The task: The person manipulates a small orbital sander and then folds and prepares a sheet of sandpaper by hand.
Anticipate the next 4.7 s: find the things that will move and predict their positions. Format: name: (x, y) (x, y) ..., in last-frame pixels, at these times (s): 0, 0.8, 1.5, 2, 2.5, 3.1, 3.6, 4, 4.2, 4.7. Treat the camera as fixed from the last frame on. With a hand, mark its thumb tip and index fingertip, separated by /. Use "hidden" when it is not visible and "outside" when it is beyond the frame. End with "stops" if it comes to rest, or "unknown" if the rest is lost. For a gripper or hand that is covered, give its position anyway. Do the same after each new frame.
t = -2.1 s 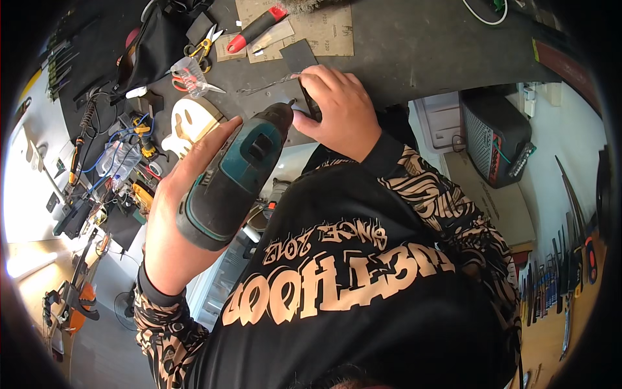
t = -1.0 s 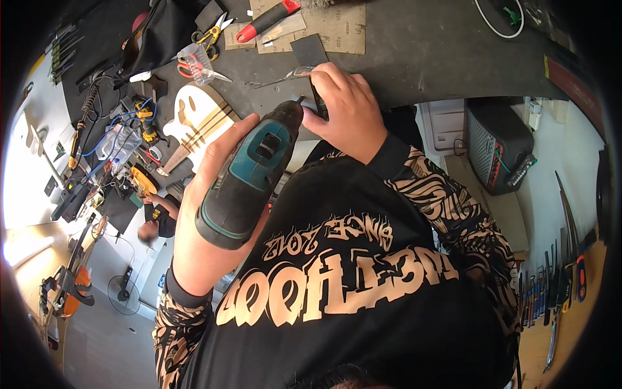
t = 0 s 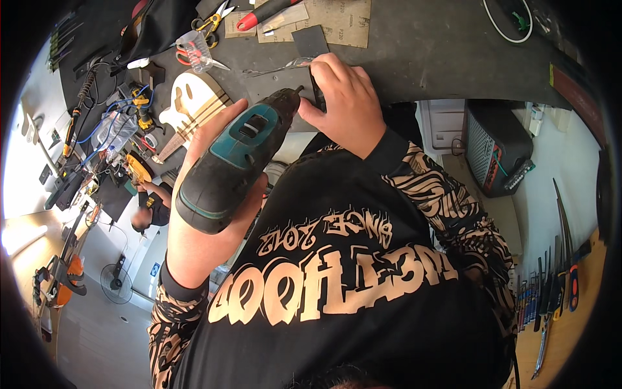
teal and black cordless drill: (238, 156) (201, 108) outside hidden hidden hidden (186, 134) stops
gray orbital palm sander: (318, 91) (305, 77) (301, 73) (196, 144) (192, 260) (187, 256) (183, 221) (188, 218) (192, 218) (208, 242)
left hand: (251, 180)/(251, 114) (215, 131)/(186, 102) (247, 22)/outside (185, 161)/(194, 118) (184, 255)/(178, 230) (182, 248)/(188, 238) (180, 234)/(183, 219) (182, 232)/(182, 215) (186, 232)/(182, 218) (203, 229)/(199, 216)
right hand: (297, 101)/(310, 71) (328, 61)/(341, 53) (330, 108)/(335, 87) (257, 189)/(245, 167) (234, 261)/(152, 298) (218, 262)/(154, 276) (224, 242)/(206, 198) (224, 230)/(223, 213) (231, 230)/(227, 208) (229, 265)/(184, 275)

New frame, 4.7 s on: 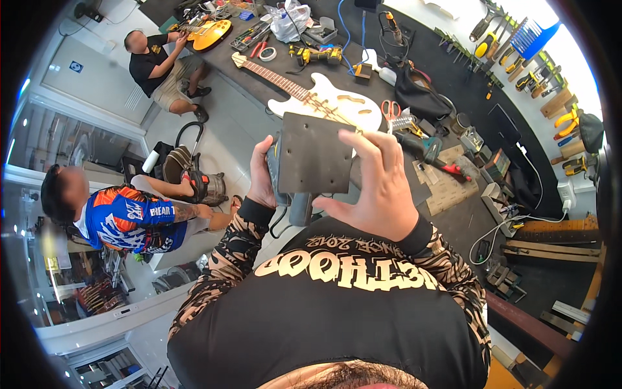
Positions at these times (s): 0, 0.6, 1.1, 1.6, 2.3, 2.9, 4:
gray orbital palm sander: (311, 158) (313, 182) (313, 186) (314, 191) (318, 193) (320, 188) (249, 89)
left hand: (263, 136)/(297, 134) (272, 161)/(306, 162) (277, 159)/(297, 148) (278, 166)/(294, 149) (281, 170)/(289, 141) (287, 164)/(297, 138) (231, 110)/(270, 91)
right hand: (324, 198)/(344, 136) (322, 214)/(327, 141) (340, 225)/(356, 150) (344, 226)/(357, 160) (339, 236)/(366, 175) (348, 232)/(368, 169) (307, 211)/(301, 182)

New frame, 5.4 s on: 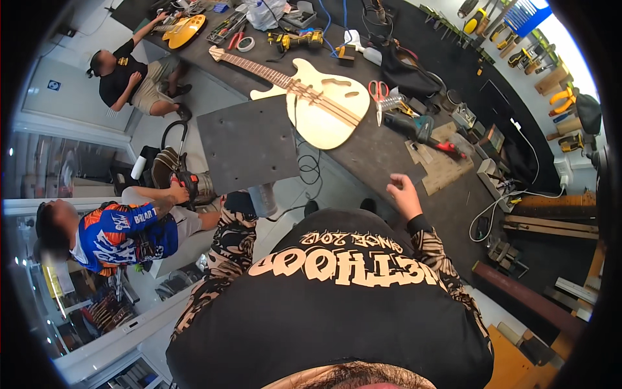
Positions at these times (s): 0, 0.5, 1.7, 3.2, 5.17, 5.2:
gray orbital palm sander: (248, 146) (294, 133) (351, 210) (285, 182) (316, 119) (315, 120)
left hand: (225, 151)/(248, 133) (255, 128)/(274, 108) (317, 251)/(303, 180) (272, 149)/(311, 141) (291, 139)/(259, 104) (289, 139)/(258, 104)
right hand: (387, 186)/(389, 176) (310, 187)/(319, 110) (441, 108)/(377, 66) (349, 154)/(350, 149) (361, 165)/(357, 170) (364, 165)/(360, 171)

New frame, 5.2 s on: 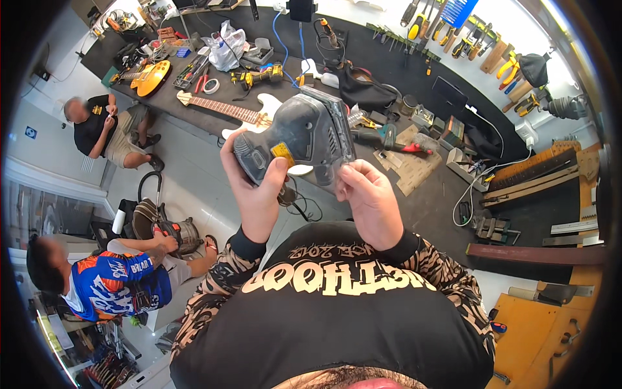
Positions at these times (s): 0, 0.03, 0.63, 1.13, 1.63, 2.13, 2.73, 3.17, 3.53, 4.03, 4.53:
gray orbital palm sander: (297, 136) (296, 137) (299, 142) (299, 143) (302, 147) (305, 155) (295, 156) (301, 162) (307, 169) (314, 167) (331, 180)
left hand: (277, 158)/(243, 131) (276, 158)/(243, 131) (277, 158)/(251, 130) (271, 156)/(249, 130) (274, 156)/(255, 128) (279, 159)/(260, 128) (262, 153)/(259, 140) (266, 157)/(263, 141) (277, 174)/(263, 138) (307, 211)/(253, 163) (326, 216)/(312, 206)
right hand: (343, 170)/(341, 176) (346, 170)/(343, 176) (346, 172)/(347, 181) (357, 171)/(360, 180) (360, 174)/(361, 172) (367, 166)/(359, 152) (362, 191)/(351, 173) (360, 193)/(356, 186) (367, 154)/(364, 147) (365, 172)/(380, 170) (378, 155)/(377, 138)

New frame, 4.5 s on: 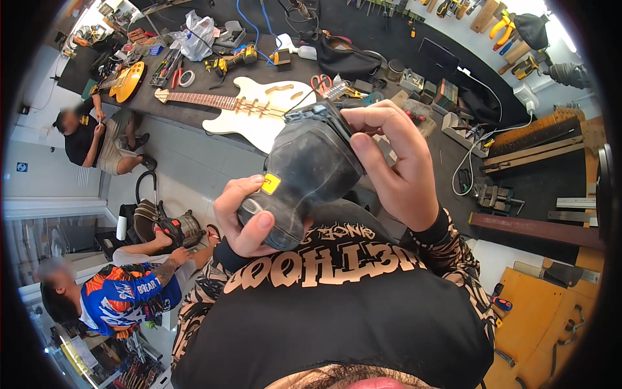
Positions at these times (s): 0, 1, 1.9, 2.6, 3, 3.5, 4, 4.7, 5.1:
gray orbital palm sander: (303, 170) (323, 182) (308, 172) (340, 144) (341, 138) (333, 140) stops
large tan-backed sandpaper sheet: (418, 119) (418, 119) (418, 119) (418, 119) (418, 119) (456, 71) (475, 95) (495, 57) (436, 79)
small dark sandpaper strip: hidden hidden hidden (374, 157) (428, 159) (445, 152) hidden hidden hidden
left hand: (303, 210)/(277, 209) (304, 227)/(304, 253) (290, 211)/(296, 202) (337, 156)/(332, 126) (340, 150)/(331, 122) (404, 160)/(408, 138) (410, 131)/(397, 117) (403, 116)/(400, 111) (355, 110)/(354, 98)
right hand: (351, 140)/(348, 119) (365, 158)/(363, 134) (341, 164)/(337, 137) (371, 165)/(383, 142) (433, 168)/(443, 155) (424, 123)/(427, 126) (481, 129)/(478, 121) (474, 127)/(474, 128) (439, 112)/(442, 104)

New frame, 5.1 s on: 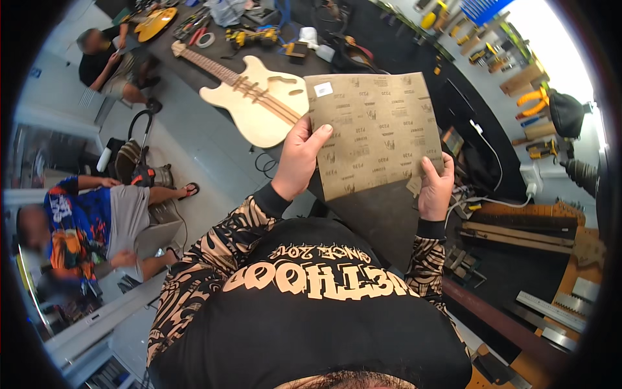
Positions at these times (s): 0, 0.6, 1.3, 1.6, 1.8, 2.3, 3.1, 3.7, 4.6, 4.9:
large tan-backed sandpaper sheet: (374, 133) (218, 152) (124, 202) (115, 196) (109, 197) (113, 187) (112, 192) (119, 193) (142, 206) (140, 206)
left hand: (326, 128)/(333, 115) (150, 187)/(160, 167) (130, 244)/(126, 212) (125, 248)/(124, 230) (117, 252)/(113, 214) (115, 238)/(118, 202) (112, 242)/(113, 202) (114, 236)/(121, 201) (120, 229)/(130, 199) (121, 228)/(128, 210)
right hand: (425, 158)/(433, 152) (300, 123)/(302, 111) (141, 221)/(128, 217) (135, 229)/(118, 234) (129, 229)/(114, 229) (131, 220)/(117, 222) (130, 216)/(116, 220) (131, 216)/(119, 217) (139, 214)/(131, 216) (138, 213)/(127, 210)

